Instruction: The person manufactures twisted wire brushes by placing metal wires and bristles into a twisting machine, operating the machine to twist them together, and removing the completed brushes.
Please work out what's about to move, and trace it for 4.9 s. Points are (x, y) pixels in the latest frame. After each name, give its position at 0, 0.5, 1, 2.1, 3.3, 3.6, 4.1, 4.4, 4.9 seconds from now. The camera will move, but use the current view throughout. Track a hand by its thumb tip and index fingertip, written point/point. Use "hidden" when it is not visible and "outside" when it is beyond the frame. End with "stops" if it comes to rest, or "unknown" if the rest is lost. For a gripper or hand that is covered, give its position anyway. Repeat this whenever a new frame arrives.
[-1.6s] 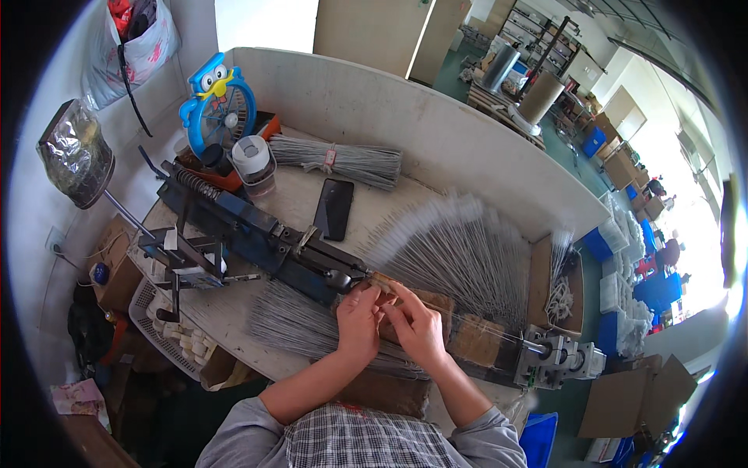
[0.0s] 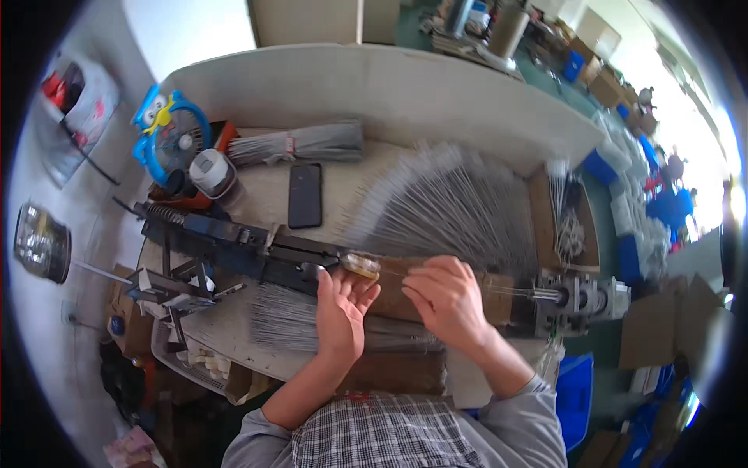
blue-handled clamp lever: hidden (346, 299) (346, 299) (346, 299) (346, 299) (298, 290) (343, 297) (339, 295) (333, 296)
small wooden bristle clip: (360, 268) (367, 277) (367, 277) (367, 277) (367, 277) (367, 277) (367, 277) (367, 277) (381, 294)
twisted wire brush: (400, 273) (443, 280) (443, 280) hidden hidden hidden hidden hidden hidden
folded metal brush wire: hidden hidden hidden (469, 304) (451, 278) (455, 280) (441, 275) stops
left hand: (326, 270)/(359, 261) (190, 317)/(201, 314) (216, 324)/(226, 323) (418, 371)/(423, 373) (407, 331)/(408, 320) (314, 285)/(344, 301) (351, 291)/(335, 297) (350, 289)/(350, 290) (251, 291)/(258, 292)
right hand: (413, 291)/(411, 282) (423, 350)/(430, 342) (451, 347)/(452, 338) (541, 274)/(537, 264) (493, 290)/(494, 278) (362, 270)/(365, 261) (353, 261)/(355, 254) (376, 302)/(375, 290) (373, 300)/(382, 288)

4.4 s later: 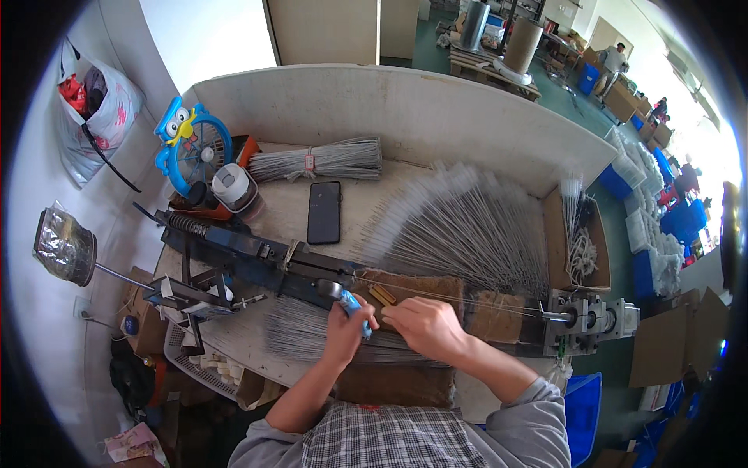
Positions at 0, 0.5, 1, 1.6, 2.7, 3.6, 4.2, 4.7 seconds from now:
small wooden bristle clip: (383, 296) (395, 310) (412, 301) (433, 310) (375, 278) (385, 279) stops
tuft of white bristles: hidden hidden (291, 308) (409, 283) (369, 277) hidden hidden (373, 278)
left hand: (365, 305)/(365, 305) (269, 302)/(275, 303) (293, 311)/(301, 316) (404, 288)/(410, 287) (368, 287)/(374, 282) (374, 287)/(382, 280) (379, 288)/(382, 278) (363, 287)/(381, 281)
right hand: (390, 318)/(389, 306) (386, 316)/(396, 304) (419, 307)/(417, 293) (445, 309)/(443, 296) (388, 293)/(384, 274) (392, 309)/(388, 283) (392, 304)/(393, 278) (388, 307)/(380, 287)

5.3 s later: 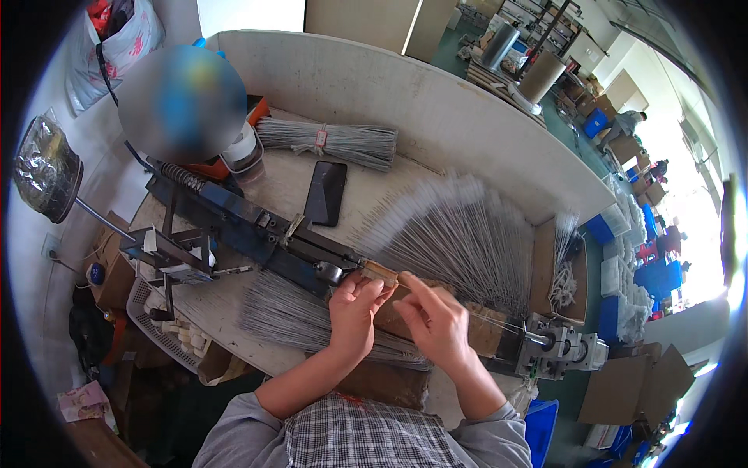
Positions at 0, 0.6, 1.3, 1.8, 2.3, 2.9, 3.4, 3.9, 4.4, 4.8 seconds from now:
blue-handled clamp lever: (354, 306) (354, 306) (354, 306) (354, 306) (337, 285) (311, 280) (311, 280) (311, 280) (364, 307) (349, 303)
small wooden bristle clip: (380, 274) (372, 278) (373, 290) stops
folded metal brush wire: (470, 312) (424, 292) (448, 305) (448, 305) (448, 305) hidden hidden hidden hidden hidden
folded metal brush wire: hidden hidden hidden hidden hidden hidden (475, 319) (427, 308) (445, 309) (438, 300)
tuft of white bristles: (378, 271) (396, 278) (396, 278) (396, 278) (396, 278) hidden hidden hidden hidden hidden
black metal crank handle: (161, 315) (161, 315) (135, 308) (158, 315) stops
left hand: (378, 282)/(378, 271) (348, 275)/(371, 273) (131, 288)/(145, 295) (254, 306)/(263, 302) (319, 269)/(358, 289) (432, 277)/(433, 276) (423, 322)/(435, 312) (378, 332)/(383, 325) (354, 296)/(348, 316) (357, 296)/(355, 294)
right hand: (402, 305)/(408, 274) (424, 313)/(427, 301) (429, 350)/(426, 342) (448, 359)/(447, 353) (446, 365)/(443, 354) (458, 367)/(458, 364) (517, 322)/(515, 315) (422, 306)/(423, 296) (367, 276)/(374, 275) (393, 294)/(394, 284)

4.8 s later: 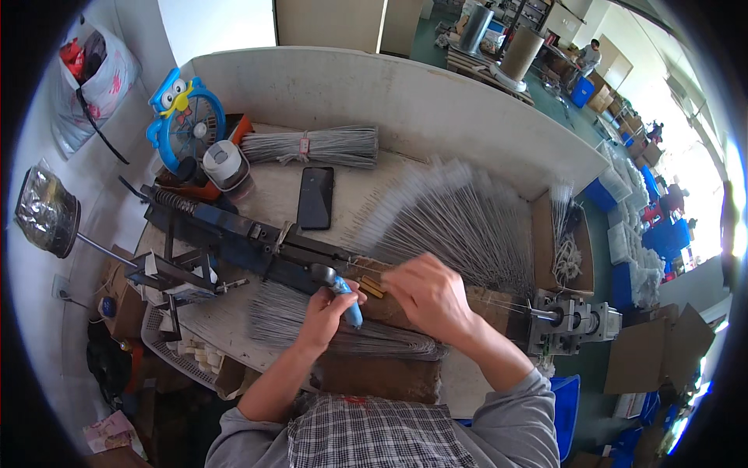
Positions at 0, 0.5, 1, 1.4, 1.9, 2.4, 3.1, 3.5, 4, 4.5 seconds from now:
small wooden bristle clip: (370, 287) (377, 300) (382, 318) (423, 283) (402, 273) (378, 275) (368, 267) (372, 269) stops
tuft of white bristles: hidden hidden (227, 290) (390, 277) (373, 266) (362, 270) (364, 269) stops
left hand: (356, 293)/(356, 292) (303, 293)/(298, 291) (240, 292)/(248, 296) (389, 287)/(398, 289) (364, 274)/(372, 275) (361, 272)/(378, 284) (361, 274)/(369, 268) (366, 275)/(372, 268) (369, 276)/(375, 272) (361, 276)/(373, 270)
right hand: (389, 287)/(389, 276) (380, 306)/(388, 299) (390, 318)/(393, 306) (434, 287)/(433, 274) (418, 281)/(419, 269) (385, 271)/(386, 263) (377, 281)/(375, 265) (391, 297)/(389, 281) (389, 298)/(384, 270) (383, 304)/(378, 282)

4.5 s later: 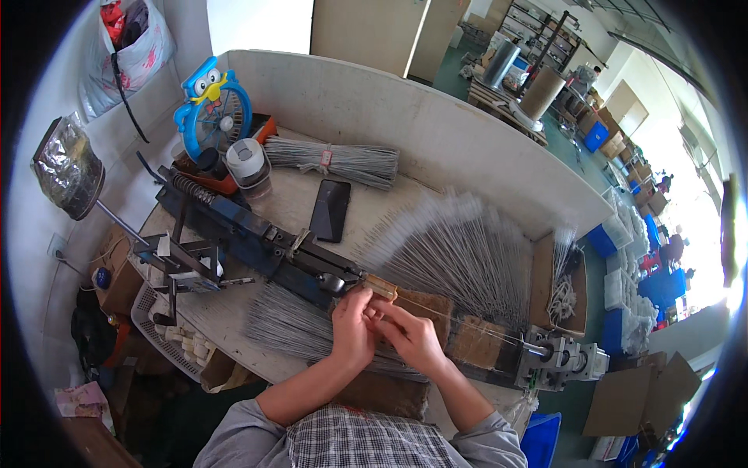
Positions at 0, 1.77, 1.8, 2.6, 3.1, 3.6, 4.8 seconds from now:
blue-handled clamp lever: (349, 313) (349, 313) (349, 313) (349, 313) (370, 310) (315, 289) (315, 289)
folded metal brush wire: hidden hidden hidden hidden (445, 345) (441, 332) (476, 323)
tuft of white bristles: (379, 284) (394, 289) (394, 289) (394, 289) (394, 289) hidden hidden
left hand: (366, 290)/(377, 286) (307, 312)/(308, 298) (283, 307)/(285, 298) (228, 311)/(234, 309) (376, 300)/(385, 304) (405, 350)/(418, 362) (361, 312)/(365, 323)
right hand: (384, 320)/(382, 298) (434, 363)/(435, 356) (428, 364)/(430, 357) (448, 363)/(448, 354) (486, 342)/(482, 335) (513, 316)/(512, 310) (390, 302)/(391, 291)

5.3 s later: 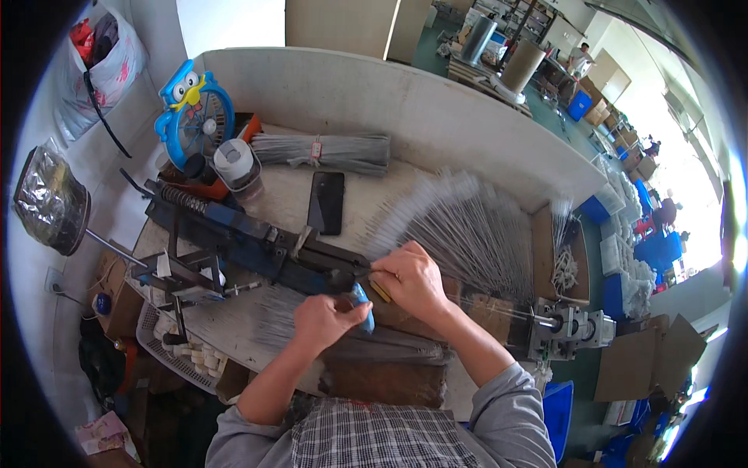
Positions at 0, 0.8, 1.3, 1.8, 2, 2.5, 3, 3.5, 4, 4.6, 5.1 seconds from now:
small wooden bristle clip: (380, 290) (392, 299) (398, 316) (438, 289) (441, 294) (387, 269) (390, 275) (380, 272) stops
tuft of white bristles: hidden hidden hidden (411, 283) (421, 286) (379, 270) (381, 274) hidden hidden (386, 273) hidden
left hand: (367, 306)/(350, 315) (288, 288)/(287, 290) (256, 296)/(264, 299) (408, 291)/(414, 291) (416, 293)/(422, 292) (377, 278)/(384, 283) (362, 271)/(384, 279) (378, 278)/(382, 277) (381, 282)/(381, 277) (364, 282)/(385, 279) (380, 282)/(385, 277)
right hand: (379, 274)/(379, 266) (393, 305)/(397, 296) (408, 314)/(408, 300) (448, 295)/(447, 282) (450, 303)/(449, 290) (403, 271)/(408, 262) (392, 282)/(398, 265) (391, 290)/(392, 271) (402, 293)/(402, 275) (381, 310)/(372, 293) (392, 306)/(395, 273)

